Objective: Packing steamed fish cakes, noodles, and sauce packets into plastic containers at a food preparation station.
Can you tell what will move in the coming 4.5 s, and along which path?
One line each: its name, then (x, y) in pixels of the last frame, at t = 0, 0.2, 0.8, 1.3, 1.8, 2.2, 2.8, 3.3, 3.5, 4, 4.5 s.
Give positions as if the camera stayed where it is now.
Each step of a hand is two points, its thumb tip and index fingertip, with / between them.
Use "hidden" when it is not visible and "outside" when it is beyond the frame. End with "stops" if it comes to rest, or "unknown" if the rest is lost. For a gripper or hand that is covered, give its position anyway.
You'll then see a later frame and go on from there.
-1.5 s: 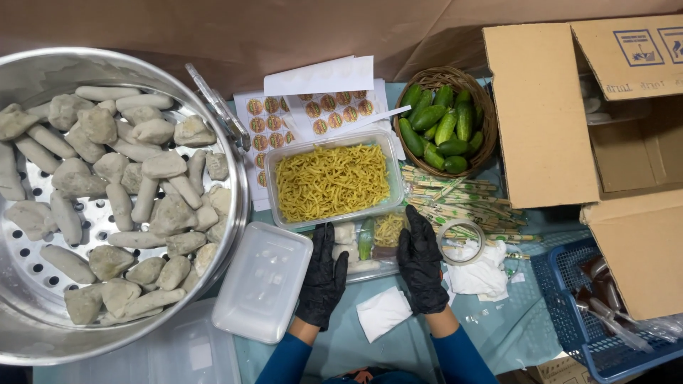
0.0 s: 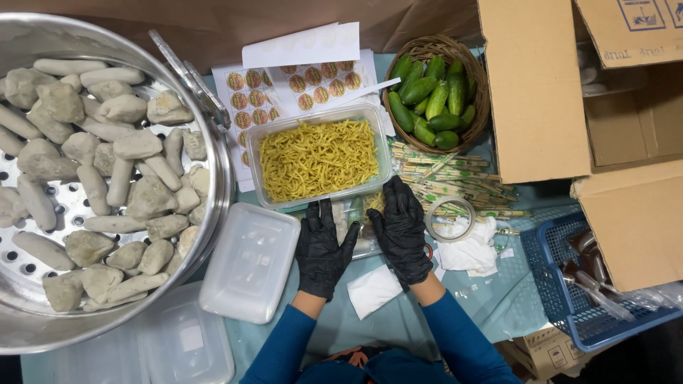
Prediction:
left hand: (360, 228)/(324, 198) (359, 227)/(325, 198) (356, 225)/(326, 197) (357, 224)/(325, 198) (357, 224)/(326, 196) (355, 223)/(326, 194) (355, 224)/(324, 196) (356, 222)/(323, 194) (355, 221)/(322, 194) (343, 228)/(322, 202) (348, 255)/(325, 221)
right hand: (369, 211)/(385, 184) (370, 211)/(384, 184) (369, 209)/(387, 182) (368, 209)/(386, 182) (369, 208)/(387, 181) (369, 206)/(386, 179) (368, 207)/(387, 180) (367, 206)/(385, 179) (369, 207)/(384, 179) (392, 214)/(395, 193) (433, 209)/(438, 197)

